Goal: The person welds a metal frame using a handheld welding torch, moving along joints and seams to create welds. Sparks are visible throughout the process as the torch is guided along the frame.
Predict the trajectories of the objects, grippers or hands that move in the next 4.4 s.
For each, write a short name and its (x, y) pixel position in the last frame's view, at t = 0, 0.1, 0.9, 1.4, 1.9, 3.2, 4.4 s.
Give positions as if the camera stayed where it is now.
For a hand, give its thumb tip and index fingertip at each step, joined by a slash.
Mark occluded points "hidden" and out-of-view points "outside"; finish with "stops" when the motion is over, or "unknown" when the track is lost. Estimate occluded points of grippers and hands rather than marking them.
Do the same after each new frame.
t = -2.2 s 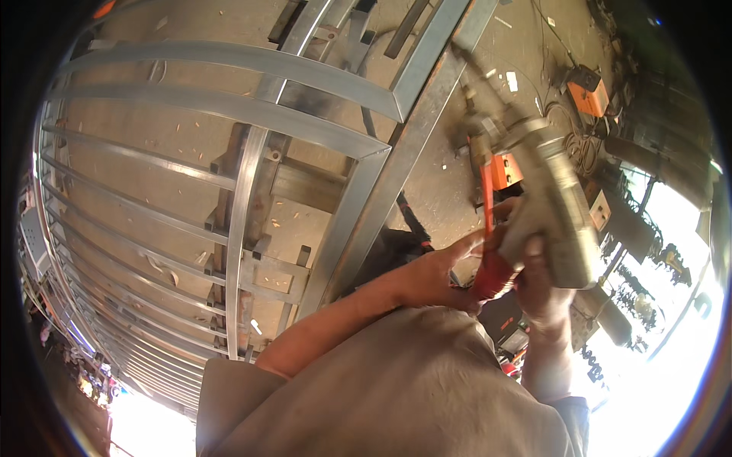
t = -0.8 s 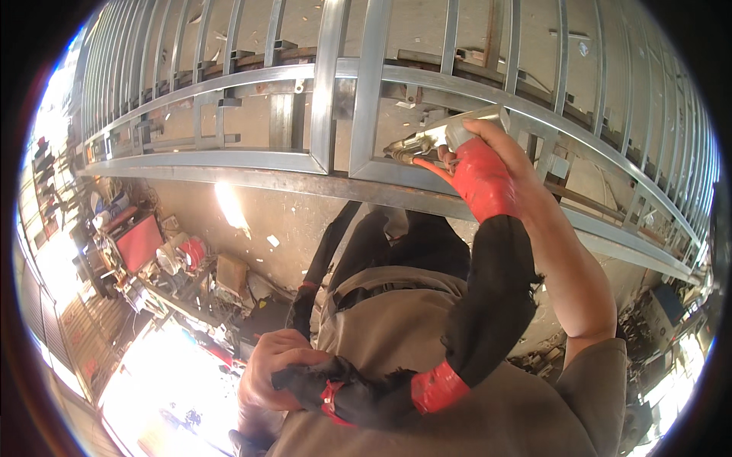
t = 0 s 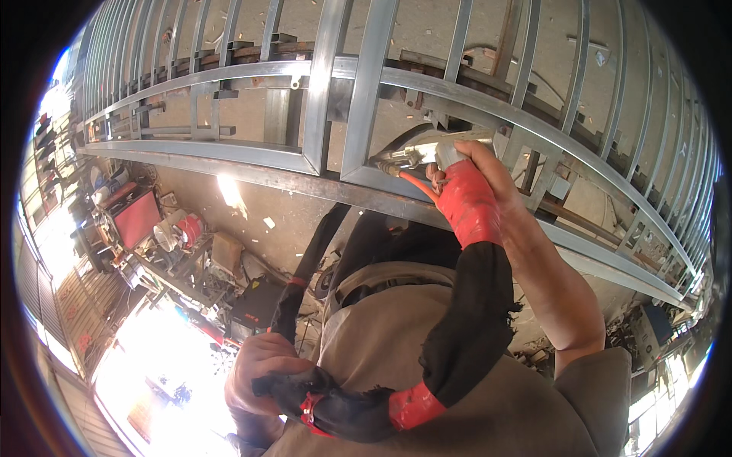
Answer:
handheld welding torch with red-taped grip: (448, 158) (447, 155) (445, 155) (446, 156) (446, 157) (554, 89) (370, 154)
left hand: (302, 394)/(307, 369) (303, 392)/(308, 368) (304, 410)/(312, 380) (302, 414)/(309, 386) (295, 408)/(303, 381) (310, 325)/(317, 300) (359, 67)/(356, 62)
right hand: (458, 141)/(439, 164) (459, 139)/(440, 163) (456, 140)/(447, 171) (459, 142)/(434, 156) (460, 144)/(434, 163) (588, 112)/(534, 92) (341, 162)/(366, 150)

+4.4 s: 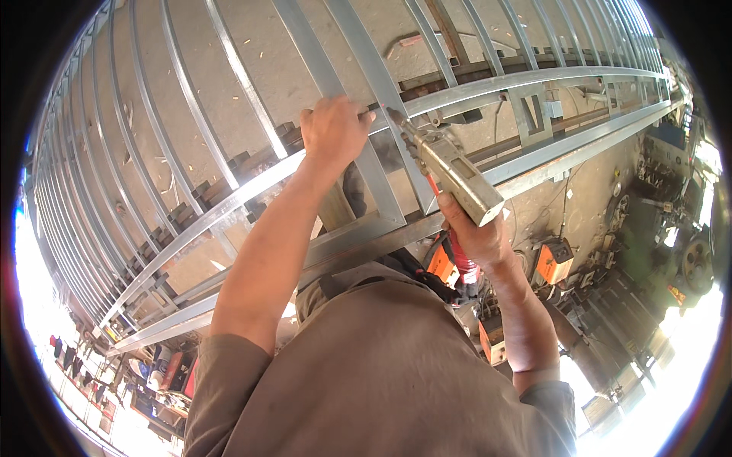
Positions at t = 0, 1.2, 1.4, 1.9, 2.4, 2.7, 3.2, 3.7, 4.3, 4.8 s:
handheld welding torch with red-taped grip: (455, 177) (450, 181) (451, 184) (452, 189) (453, 193) (454, 196) (456, 201) (455, 206) (454, 211) (433, 195)
left hand: (369, 118)/(359, 115) (367, 119)/(362, 116) (367, 119)/(361, 112) (367, 119)/(359, 114) (362, 118)/(360, 116) (360, 114)/(359, 115) (365, 118)/(357, 114) (355, 168)/(349, 159) (408, 251)/(404, 234) (425, 251)/(431, 233)
right hand: (442, 198)/(445, 177) (434, 198)/(437, 182) (433, 202)/(438, 180) (435, 206)/(439, 195) (436, 210)/(440, 201) (437, 215)/(444, 195) (438, 223)/(445, 197) (437, 225)/(443, 200) (437, 232)/(451, 200) (413, 217)/(421, 186)

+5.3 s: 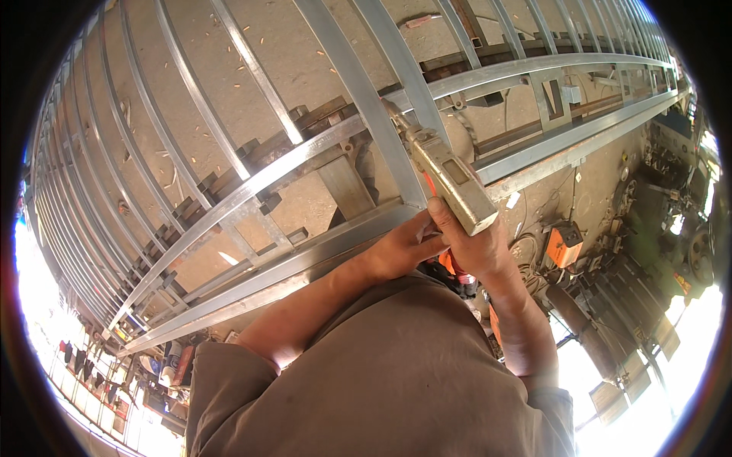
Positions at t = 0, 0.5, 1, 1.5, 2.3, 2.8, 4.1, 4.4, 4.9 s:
handheld welding torch with red-taped grip: (454, 185) (453, 188) (455, 192) (457, 197) (459, 204) (500, 214) (339, 26) (337, 31) (330, 35)
left hand: (449, 239)/(454, 216) (450, 241)/(455, 221) (454, 245)/(460, 219) (456, 251)/(460, 221) (457, 256)/(461, 227) (460, 285)/(476, 238) (530, 406)/(551, 382) (523, 412)/(551, 384) (521, 415)/(548, 388)
right hand: (432, 206)/(443, 168) (430, 206)/(446, 166) (433, 212)/(449, 170) (433, 218)/(449, 178) (440, 226)/(453, 186) (480, 254)/(485, 218) (327, 42)/(380, 29) (325, 50)/(376, 37) (323, 56)/(373, 46)

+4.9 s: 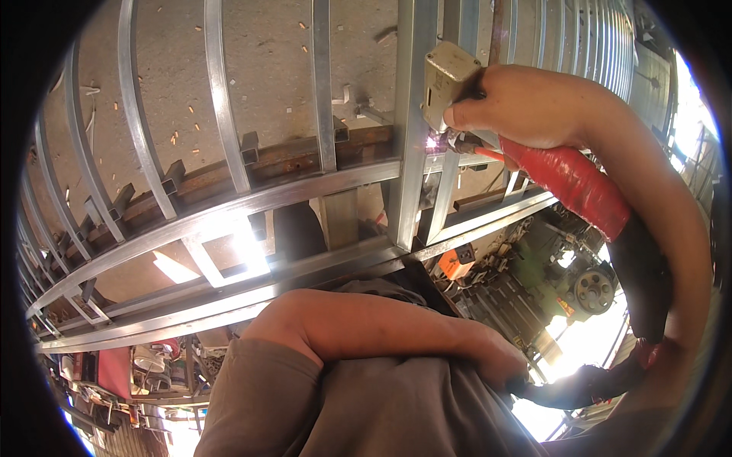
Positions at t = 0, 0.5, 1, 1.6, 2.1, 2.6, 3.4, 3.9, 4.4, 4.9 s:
handheld welding torch with red-taped grip: (455, 91) (460, 93) (466, 95) (478, 101) (534, 117) (505, 120) (595, 163) (553, 120) (530, 114) (531, 112)
left hand: (501, 408)/(506, 390) (505, 409)/(511, 390) (506, 405)/(511, 394) (505, 405)/(509, 393) (497, 398)/(500, 386) (499, 394)/(501, 377) (498, 380)/(501, 368) (502, 369)/(507, 365) (511, 384)/(505, 371) (512, 385)/(509, 372)
right hand: (453, 121)/(478, 127) (458, 121)/(487, 127) (463, 120)/(492, 130) (474, 132)/(495, 133) (527, 133)/(526, 134) (511, 162)/(517, 154) (629, 178)/(592, 169) (585, 129)/(553, 141) (535, 98)/(512, 136) (529, 100)/(513, 139)

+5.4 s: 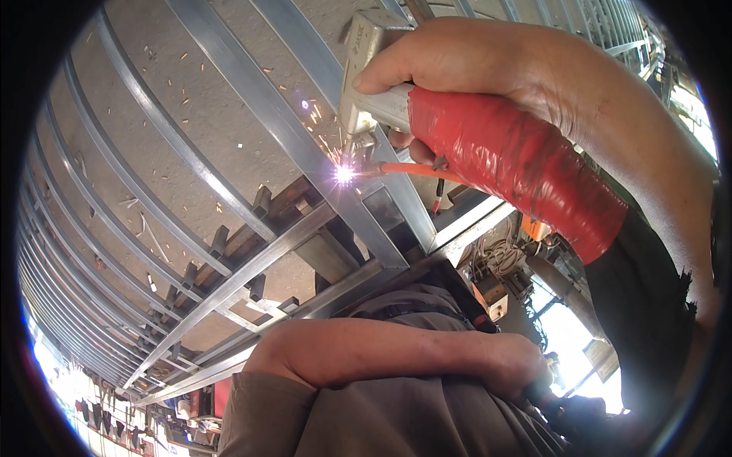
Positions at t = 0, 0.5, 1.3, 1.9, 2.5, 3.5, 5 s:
handheld welding torch with red-taped grip: (375, 91) (381, 92) (384, 96) (533, 103) (511, 201) (500, 200) (499, 211)
left hand: (524, 410)/(531, 401) (524, 414)/(532, 404) (520, 417)/(523, 403) (506, 383)/(515, 357) (433, 310)/(435, 297) (338, 307)/(338, 311) (342, 294)/(344, 304)
right hand: (334, 112)/(376, 152) (341, 123)/(380, 152) (373, 151)/(404, 155) (554, 172)/(533, 159) (515, 230)/(501, 202) (498, 220)/(482, 208) (498, 231)/(482, 214)

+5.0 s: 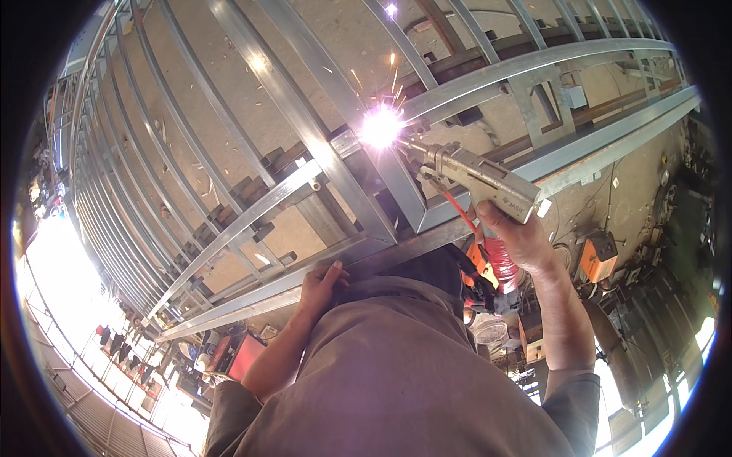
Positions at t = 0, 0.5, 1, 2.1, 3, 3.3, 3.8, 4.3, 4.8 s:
handheld welding torch with red-taped grip: (486, 185) (535, 200) (706, 305) hidden hidden hidden outside outside (479, 2)
left hand: (339, 262)/(345, 276) (341, 260)/(347, 272) (376, 267)/(377, 273) (521, 117)/(480, 99) (503, 121)/(472, 120) (527, 126)/(505, 122) (384, 34)/(368, 38) (390, 39)/(373, 44) (385, 40)/(372, 46)
right hand: (480, 206)/(470, 189) (538, 236)/(530, 196) (693, 354)/(698, 275) unknown

